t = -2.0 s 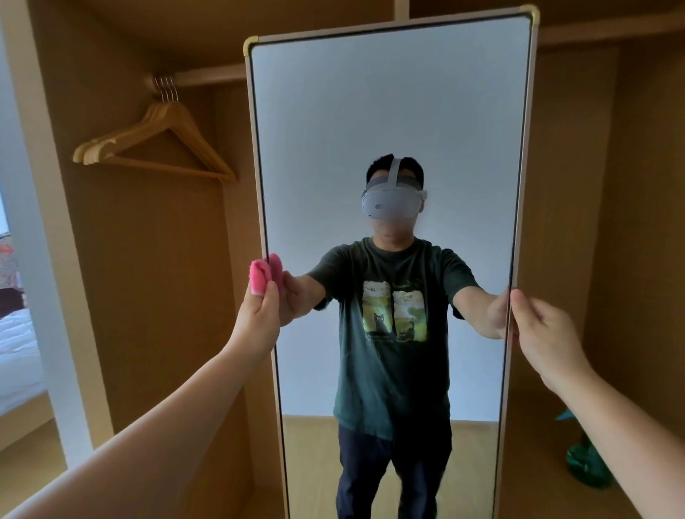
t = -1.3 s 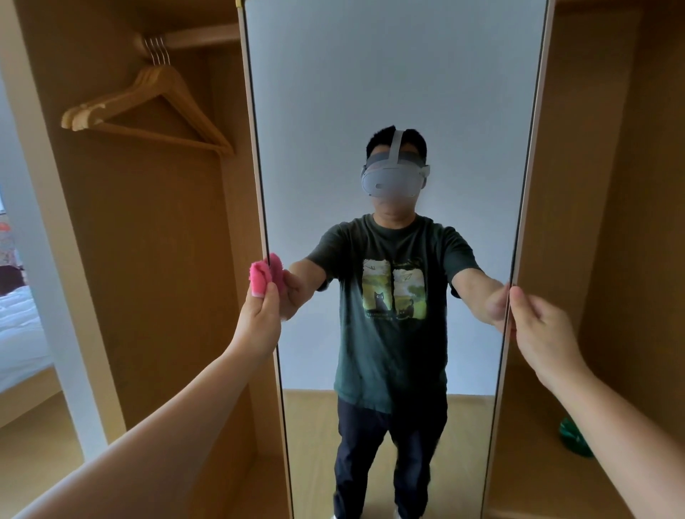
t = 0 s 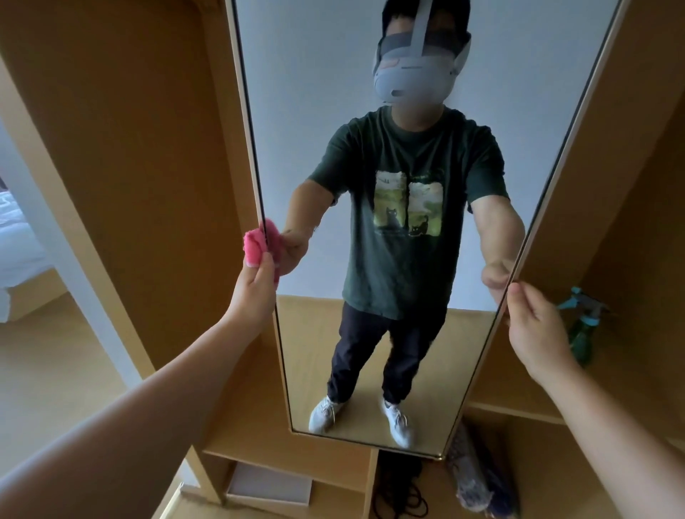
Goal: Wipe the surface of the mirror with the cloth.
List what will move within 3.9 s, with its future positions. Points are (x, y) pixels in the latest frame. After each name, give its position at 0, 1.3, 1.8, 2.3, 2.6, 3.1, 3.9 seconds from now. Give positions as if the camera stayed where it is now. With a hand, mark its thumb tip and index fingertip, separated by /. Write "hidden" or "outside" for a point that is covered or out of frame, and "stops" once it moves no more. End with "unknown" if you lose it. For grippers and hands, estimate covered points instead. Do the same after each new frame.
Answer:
full-length framed mirror: (393, 177) (388, 213) (389, 234) (389, 243) (387, 255) (379, 309) (379, 309)
pink cloth: (255, 247) (263, 300) (268, 326) (273, 349) (275, 364) (279, 386) (285, 414)
left hand: (266, 247)/(268, 247) (271, 297)/(283, 295) (281, 323)/(289, 325) (282, 340)/(293, 344) (283, 358)/(294, 359) (286, 380)/(297, 380) (291, 410)/(305, 410)
right hand: (514, 285)/(494, 281) (489, 333)/(476, 336) (475, 366)/(468, 370) (469, 395)/(471, 380) (468, 418)/(471, 393) (459, 443)/(464, 417) (454, 471)/(455, 445)

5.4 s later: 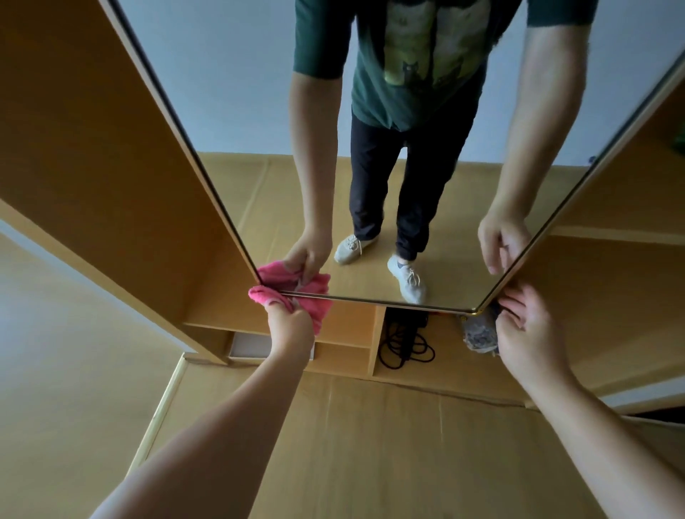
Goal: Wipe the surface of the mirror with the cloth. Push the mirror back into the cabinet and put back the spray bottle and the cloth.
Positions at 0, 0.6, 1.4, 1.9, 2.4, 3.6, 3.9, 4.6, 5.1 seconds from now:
full-length framed mirror: (385, 64) (385, 64) (385, 64) (385, 64) (385, 64) outside outside hidden hidden
pink cloth: (289, 305) (352, 310) (425, 322) (457, 348) hidden hidden hidden hidden hidden
left hand: (297, 309)/(271, 287) (358, 315)/(340, 293) (429, 319)/(421, 309) (457, 356)/(456, 327) unknown
right hand: (505, 315)/(506, 279) (518, 322)/(526, 284) (558, 345)/(568, 305) (560, 345)/(552, 306) unknown

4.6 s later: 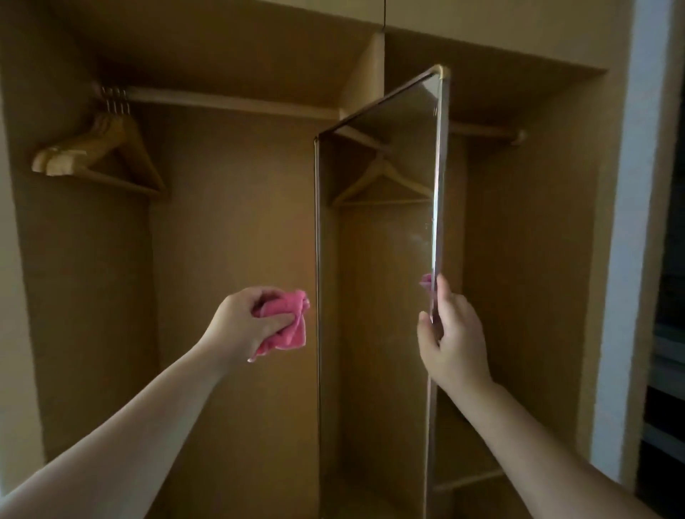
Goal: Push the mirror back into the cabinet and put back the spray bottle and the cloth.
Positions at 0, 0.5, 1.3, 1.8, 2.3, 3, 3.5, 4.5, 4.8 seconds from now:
full-length framed mirror: (375, 332) (372, 336) (360, 324) (350, 326) (347, 326) (409, 401) stops
pink cloth: (284, 321) (252, 325) (254, 330) (264, 330) (261, 336) (430, 351) (480, 374) (453, 389) (455, 390)
green spray bottle: (476, 405) (476, 405) (476, 405) (476, 405) (476, 405) (476, 405) (476, 405) (475, 402) (471, 391)
left hand: (293, 321)/(290, 302) (262, 321)/(259, 301) (261, 327)/(260, 312) (268, 328)/(267, 314) (266, 334)/(264, 318) (442, 349)/(434, 331) (486, 372)/(480, 357) (456, 391)/(449, 379) (460, 390)/(446, 375)
right hand: (420, 312)/(437, 275) (378, 309)/(404, 269) (353, 290)/(378, 247) (340, 286)/(363, 245) (335, 285)/(359, 243) (473, 327)/(470, 305) (523, 360)/(519, 341) (472, 381)/(476, 380) (471, 376)/(481, 372)

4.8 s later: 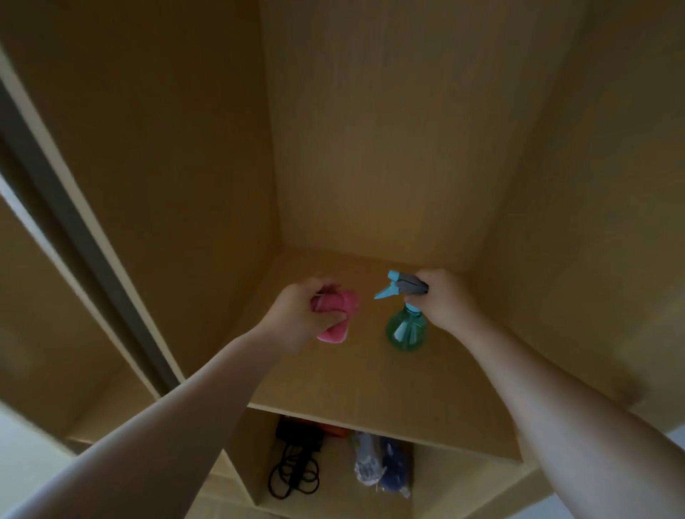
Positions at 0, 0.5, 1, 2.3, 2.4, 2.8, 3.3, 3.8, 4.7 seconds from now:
pink cloth: (334, 312) (180, 377) outside outside outside (44, 503) (130, 503) (151, 485) (147, 490)
green spray bottle: (407, 317) (268, 386) outside outside outside outside (163, 517) (205, 482) (219, 474)
left hand: (340, 316)/(339, 283) (190, 381)/(193, 343) outside outside outside (43, 512)/(53, 493) (129, 509)/(135, 495) (151, 489)/(155, 477) (151, 492)/(151, 483)
right hand: (407, 297)/(419, 299) (273, 339)/(267, 327) outside outside (5, 473)/(13, 466) (91, 516)/(92, 511) (174, 506)/(168, 516) (208, 472)/(206, 471) (204, 502)/(212, 479)

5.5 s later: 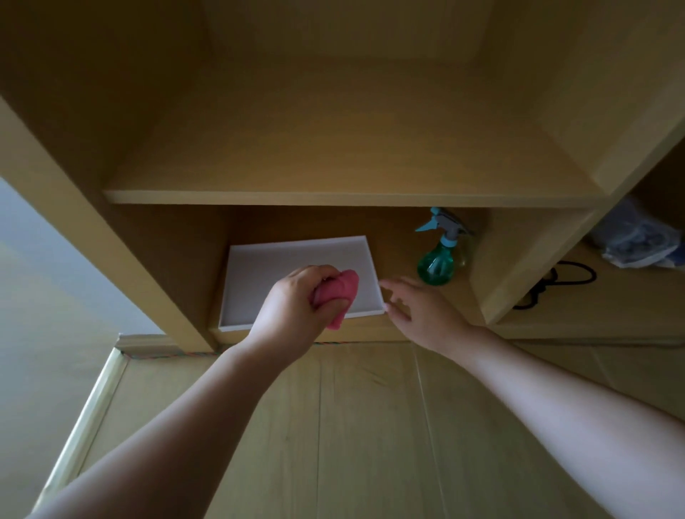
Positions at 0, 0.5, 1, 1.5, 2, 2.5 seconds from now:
pink cloth: (336, 295) (335, 317) (316, 321) (304, 307) (298, 297) (285, 286)
left hand: (341, 301)/(342, 277) (336, 316)/(328, 285) (286, 287)/(286, 297) (291, 283)/(293, 280) (245, 288)/(254, 275) (267, 291)/(271, 271)
right hand: (383, 302)/(377, 273) (344, 286)/(343, 292) (346, 326)/(333, 306) (304, 329)/(292, 298) (332, 273)/(327, 271) (314, 281)/(307, 267)

